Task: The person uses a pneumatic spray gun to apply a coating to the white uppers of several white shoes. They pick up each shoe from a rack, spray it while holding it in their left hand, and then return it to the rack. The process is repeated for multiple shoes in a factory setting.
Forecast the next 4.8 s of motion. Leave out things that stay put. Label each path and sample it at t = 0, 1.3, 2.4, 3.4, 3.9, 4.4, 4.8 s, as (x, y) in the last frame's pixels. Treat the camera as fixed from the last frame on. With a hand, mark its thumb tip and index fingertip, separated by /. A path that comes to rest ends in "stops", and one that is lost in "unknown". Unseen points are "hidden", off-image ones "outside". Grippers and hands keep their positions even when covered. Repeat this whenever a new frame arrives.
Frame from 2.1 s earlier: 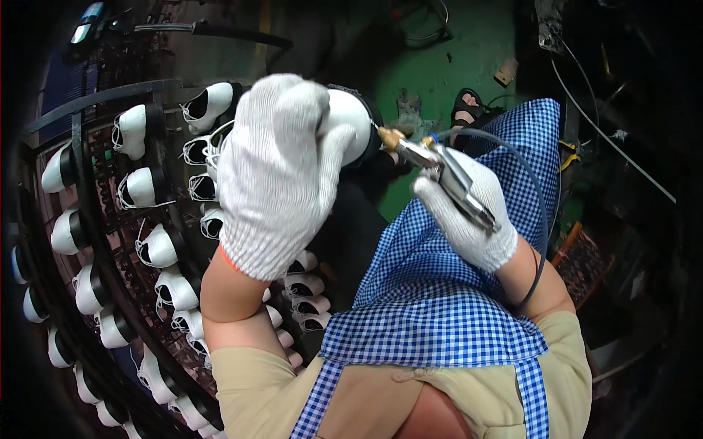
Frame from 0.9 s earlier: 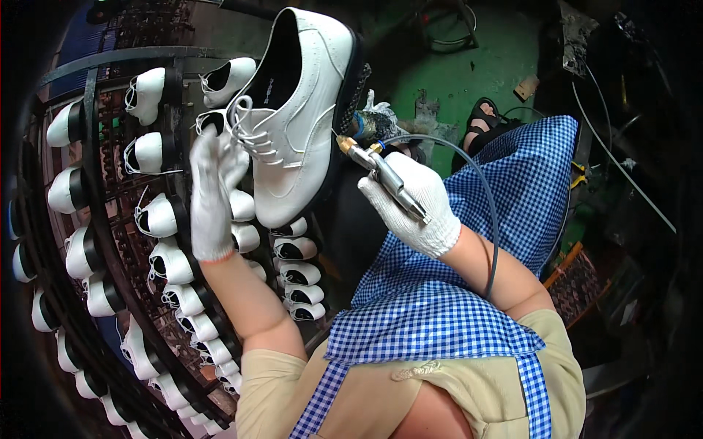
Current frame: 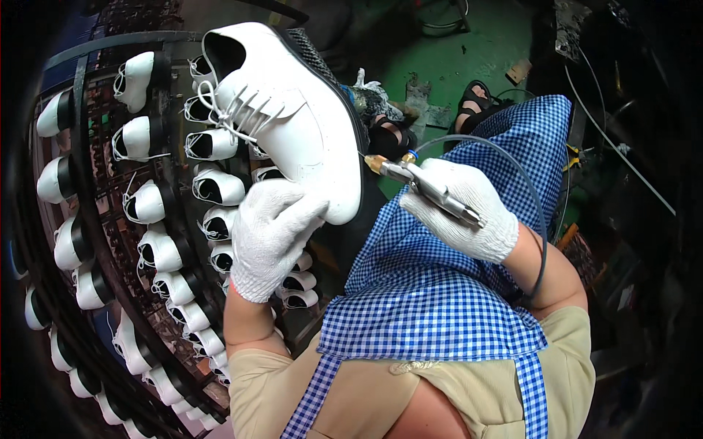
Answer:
metal pneumatic spray gun: (425, 187) (439, 57) (350, 159) (407, 131) (502, 106) (461, 158) (471, 164)
white lace-up shoe: (292, 123) (347, 42) (284, 101) (313, 70) (289, 180) (297, 188) (299, 157)
black mesh shoe turntable: (313, 60) hidden (329, 81) (345, 102) (326, 85) stops
left hand: (313, 222)/(321, 198) (363, 24)/(364, 4) outside/(265, 0) (253, 64)/(289, 38) (286, 220)/(288, 204) (279, 215)/(287, 197) (276, 194)/(288, 174)
right hand: (402, 204)/(413, 195) (410, 58)/(416, 59) (331, 170)/(339, 159) (402, 140)/(401, 129) (487, 112)/(480, 98) (448, 164)/(435, 151) (464, 167)/(443, 163)

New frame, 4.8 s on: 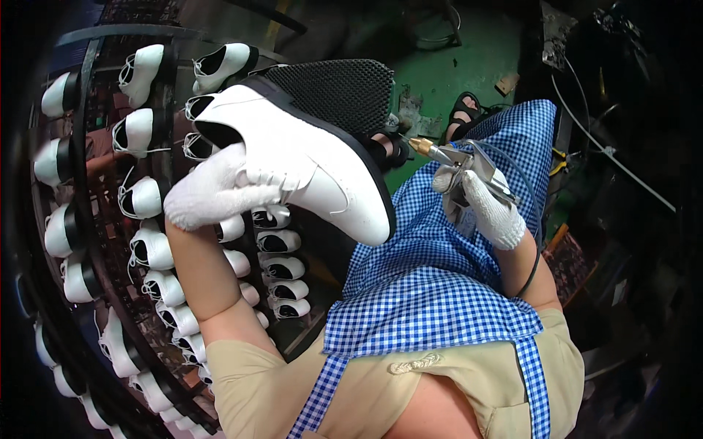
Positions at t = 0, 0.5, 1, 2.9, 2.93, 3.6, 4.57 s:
metal pneumatic spray gun: (464, 165) (442, 177) (438, 178) (427, 182) (427, 184) (522, 152) (485, 45)
white lace-up shoe: (299, 160) (308, 162) (297, 162) (311, 161) (311, 162) (312, 174) (330, 322)
left hand: (276, 195)/(288, 177) (280, 190)/(289, 170) (274, 210)/(284, 179) (280, 201)/(295, 170) (279, 200)/(294, 170) (281, 198)/(292, 177) (325, 328)/(323, 317)
right hand: (457, 167)/(437, 166) (432, 183)/(417, 188) (427, 187)/(416, 191) (409, 189)/(408, 204) (409, 193)/(409, 206) (496, 166)/(488, 137) (467, 37)/(453, 22)

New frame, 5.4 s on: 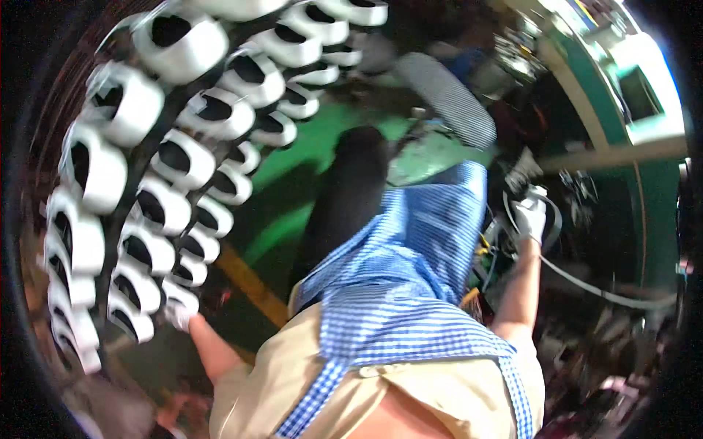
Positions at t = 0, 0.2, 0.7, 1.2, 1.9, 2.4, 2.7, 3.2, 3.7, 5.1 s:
metal pneumatic spray gun: (534, 199) (508, 201) (431, 192) (437, 188) hidden hidden hidden hidden hidden hidden
left hand: (174, 288)/(169, 295) (199, 267)/(201, 263) (432, 160)/(448, 146) (447, 141)/(452, 127) unknown
right hand: (519, 201)/(527, 197) (499, 204)/(502, 197) (432, 193)/(432, 194) (436, 202)/(440, 196) (528, 126)/(523, 127) outside outside outside unknown

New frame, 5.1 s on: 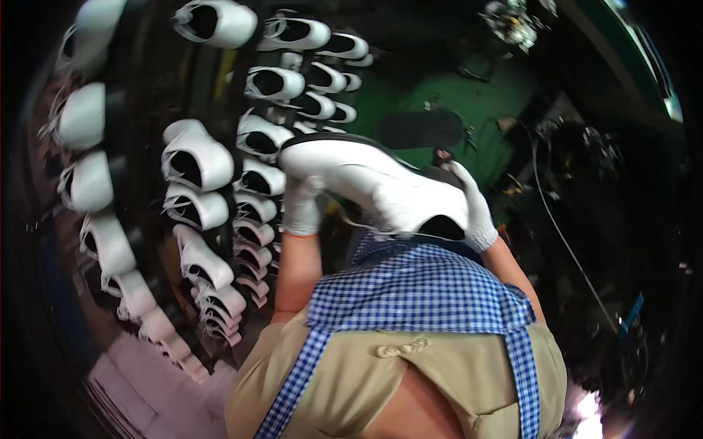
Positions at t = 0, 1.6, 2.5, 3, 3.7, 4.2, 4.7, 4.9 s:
white lace-up shoe: (373, 189) (306, 171) (196, 106) (204, 97) stops
wheeled rack of white shoes: (198, 181) (198, 181) (198, 181) (231, 206) (245, 129) (203, 155) (176, 160) (157, 142)
left hand: (318, 180)/(314, 148) (297, 147)/(260, 124) (297, 287)/(300, 280) (238, 346)/(239, 353) (201, 252)/(190, 261) (197, 262)/(187, 268) (190, 263)/(181, 269) (185, 262)/(178, 269)
right hand: (450, 172)/(432, 167) (428, 188)/(417, 145) (282, 74)/(283, 41) (286, 46)/(279, 54) (280, 94)/(274, 98) (209, 124)/(205, 124) (176, 91)/(177, 95) (166, 78)/(166, 82)

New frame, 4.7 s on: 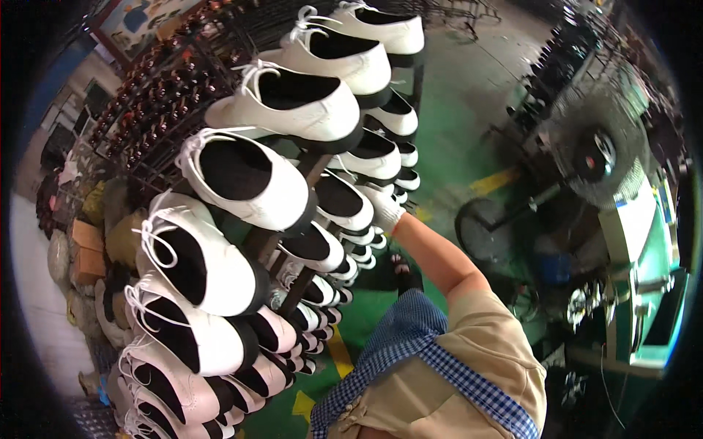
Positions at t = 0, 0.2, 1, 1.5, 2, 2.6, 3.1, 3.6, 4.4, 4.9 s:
wheeled rack of white shoes: (280, 236) (278, 197) (335, 55) (330, 17) (352, 3) (359, 1) (383, 0) outside outside outside
left hand: (189, 317)/(171, 310) (187, 315)/(170, 309) (256, 146)/(247, 141) (284, 58)/(261, 47) (304, 25)/(301, 19) (306, 14)/(306, 12) (316, 10)/(316, 9) (343, 3)/(344, 3) outside outside
right hand: (351, 184)/(342, 184) (348, 153)/(338, 153) (436, 56)/(430, 61) (297, 59)/(307, 53) (326, 19)/(330, 20) (335, 8)/(344, 10) outside (350, 4)/outside outside/(448, 3) outside

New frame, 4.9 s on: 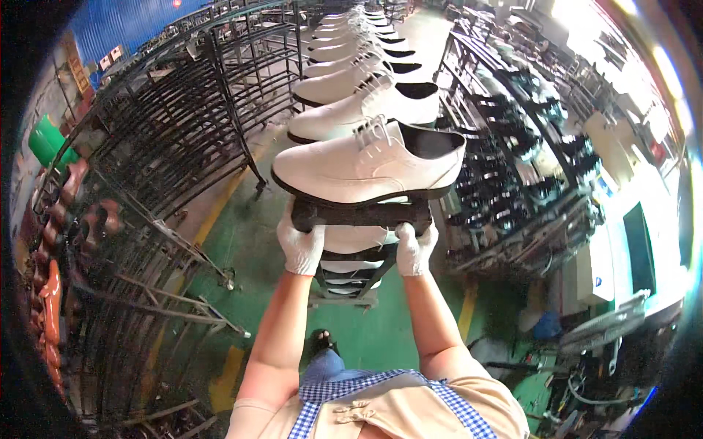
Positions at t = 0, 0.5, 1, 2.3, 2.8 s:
wheeled rack of white shoes: (360, 154) (343, 72) (334, 42) (347, 19) (356, 9)
left hand: (319, 209)/(304, 191) (313, 104)/(306, 90) (301, 62)/(297, 57) (316, 27)/(316, 26) (338, 17)/(334, 15)
right hand: (397, 223)/(402, 208) (367, 109)/(371, 104) (335, 65)/(341, 64) (341, 21)/(347, 22) (355, 16)/(359, 16)

